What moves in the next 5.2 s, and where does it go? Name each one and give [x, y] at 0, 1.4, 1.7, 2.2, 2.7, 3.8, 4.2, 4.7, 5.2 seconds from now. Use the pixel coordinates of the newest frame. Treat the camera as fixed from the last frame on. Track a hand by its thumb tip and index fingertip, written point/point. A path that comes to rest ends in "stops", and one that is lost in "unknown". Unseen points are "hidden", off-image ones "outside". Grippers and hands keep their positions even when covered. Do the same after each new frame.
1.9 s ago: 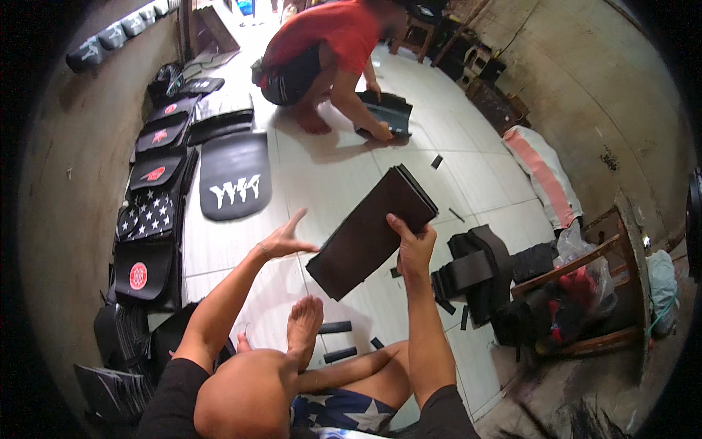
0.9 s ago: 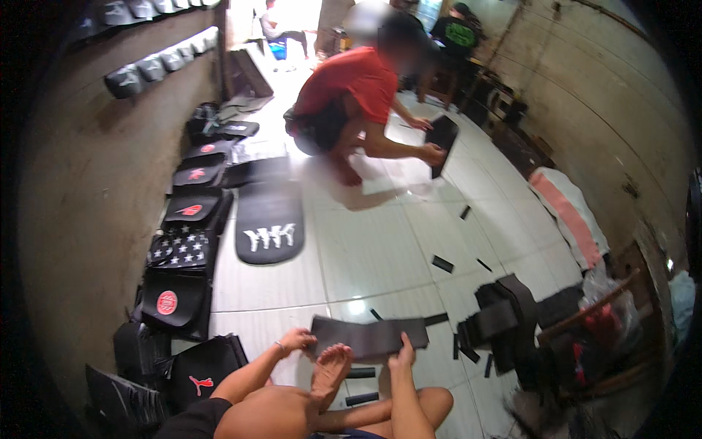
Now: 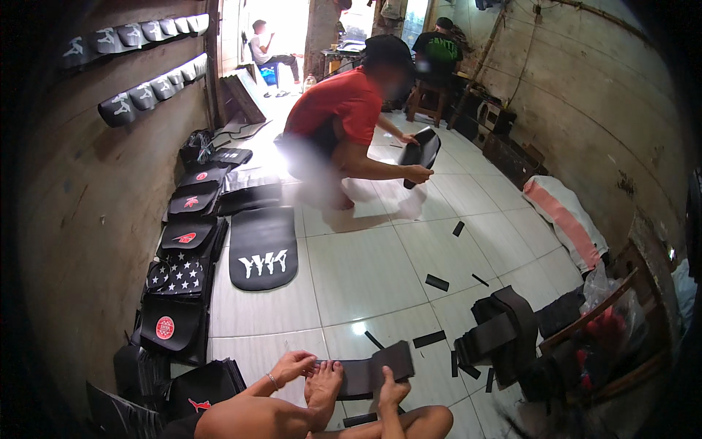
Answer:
stack of black leather strips: [366, 375] [337, 361] [371, 366] [364, 374] [366, 372] [369, 373] [370, 372] [329, 373] [321, 373]
left hand: [313, 358]/[316, 359] [337, 351]/[329, 348] [386, 342]/[378, 336] [303, 380]/[314, 351] [310, 395]/[315, 357] [327, 370]/[326, 378] [311, 370]/[309, 379] [275, 352]/[291, 369] [290, 376]/[290, 379]
right hand: [385, 368]/[392, 370] [339, 394]/[370, 366] [385, 363]/[392, 359] [405, 368]/[410, 366] [404, 369]/[410, 367] [410, 368]/[414, 366] [409, 368]/[416, 365] [294, 387]/[298, 371] [296, 391]/[301, 378]

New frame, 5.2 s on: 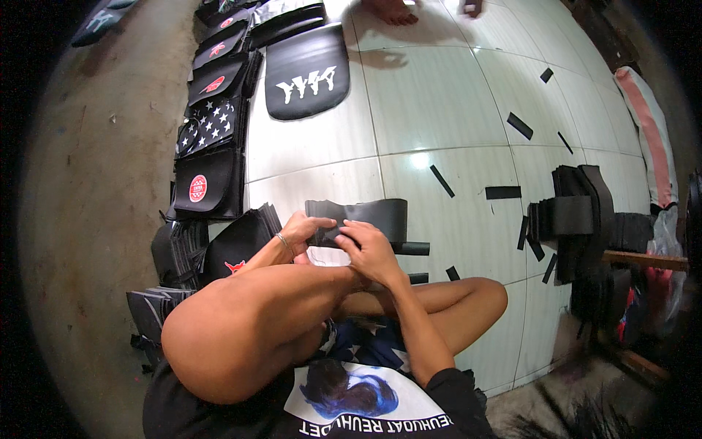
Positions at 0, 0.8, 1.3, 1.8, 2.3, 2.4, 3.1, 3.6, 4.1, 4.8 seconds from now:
stack of black leather strips: [373, 216] [368, 218] [385, 222] [383, 223] [374, 222] [374, 221] [378, 222] [388, 229] [394, 221] [399, 220]
left hand: [334, 221]/[335, 224] [335, 225]/[333, 223] [330, 226]/[329, 218] [320, 224]/[320, 216] [317, 225]/[317, 218] [318, 225]/[317, 219] [324, 223]/[329, 216] [289, 360]/[319, 353] [318, 238]/[319, 226] [334, 217]/[324, 220]
right hand: [338, 241]/[347, 223] [341, 228]/[347, 210] [455, 218]/[451, 234] [425, 228]/[451, 228] [394, 220]/[404, 232] [402, 221]/[409, 234] [433, 239]/[448, 221] [433, 234]/[440, 225] [336, 225]/[359, 200] [334, 222]/[349, 203]

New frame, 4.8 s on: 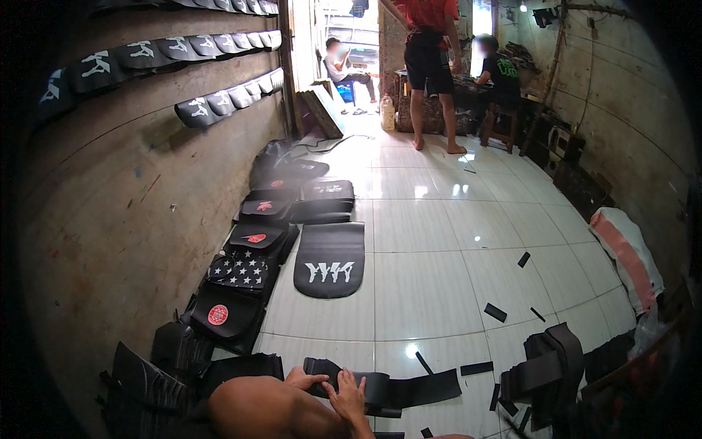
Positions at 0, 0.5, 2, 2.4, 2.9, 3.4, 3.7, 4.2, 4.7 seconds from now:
stack of black leather strips: [381, 390] [379, 389] [378, 388] [362, 386] [375, 390] stops
right hand: [327, 383]/[341, 371] [333, 379]/[338, 371] [325, 383]/[330, 379] [374, 379]/[374, 380] [404, 392]/[408, 389] [333, 387]/[342, 382] [336, 383]/[338, 382] [340, 381]/[341, 381] [324, 383]/[334, 377]

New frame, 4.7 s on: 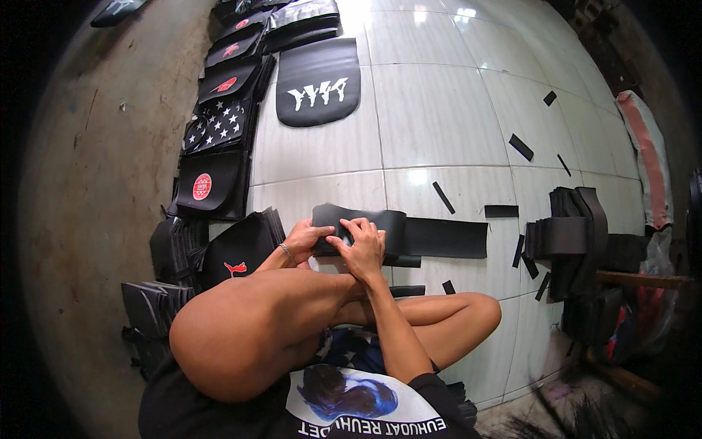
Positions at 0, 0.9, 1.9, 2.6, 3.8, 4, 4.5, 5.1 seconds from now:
left hand: [333, 227]/[335, 226] [336, 229]/[337, 227] [333, 233]/[332, 231] [331, 217]/[325, 215] [345, 223]/[343, 226] [351, 221]/[346, 226] [357, 225]/[353, 224] [368, 218]/[380, 221]
right hand: [333, 235]/[344, 224] [364, 230]/[370, 225] [352, 234]/[365, 223] [357, 224]/[360, 224] [376, 233]/[389, 225] [392, 231]/[394, 234] [376, 234]/[386, 227] [402, 240]/[421, 226]

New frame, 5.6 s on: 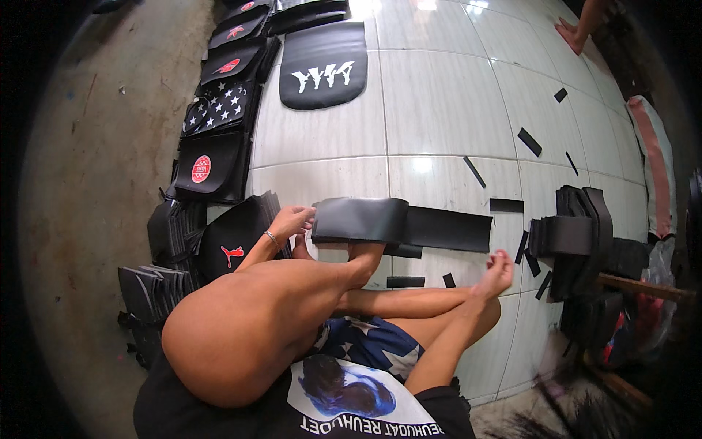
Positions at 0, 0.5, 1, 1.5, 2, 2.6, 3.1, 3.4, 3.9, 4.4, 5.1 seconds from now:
left hand: [312, 209]/[313, 214] [327, 199]/[327, 202] [331, 198]/[330, 199] [334, 207]/[333, 203] [325, 213]/[327, 211] [339, 213]/[333, 209] [328, 211]/[331, 211] [330, 215]/[328, 210] [333, 211]/[332, 209] [333, 215]/[330, 211] [326, 212]/[329, 213]
right hand: [502, 255]/[500, 251] [425, 223]/[422, 221] [332, 211]/[341, 204] [350, 206]/[349, 209] [480, 220]/[476, 218] [341, 219]/[351, 216] [492, 235]/[493, 235] [335, 221]/[346, 213] [497, 249]/[497, 250] [332, 222]/[343, 215] [476, 228]/[476, 227]

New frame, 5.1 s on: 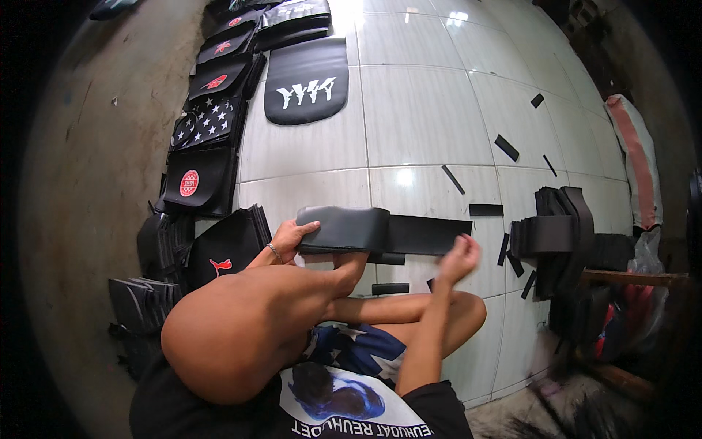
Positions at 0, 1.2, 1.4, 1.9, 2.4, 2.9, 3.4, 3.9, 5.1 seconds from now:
right hand: [462, 237]/[463, 236] [329, 230]/[338, 223] [328, 232]/[336, 228] [463, 237]/[468, 236] [338, 225]/[345, 222] [393, 220]/[397, 216] [363, 223]/[363, 225] [351, 223]/[359, 217] [333, 231]/[341, 227]

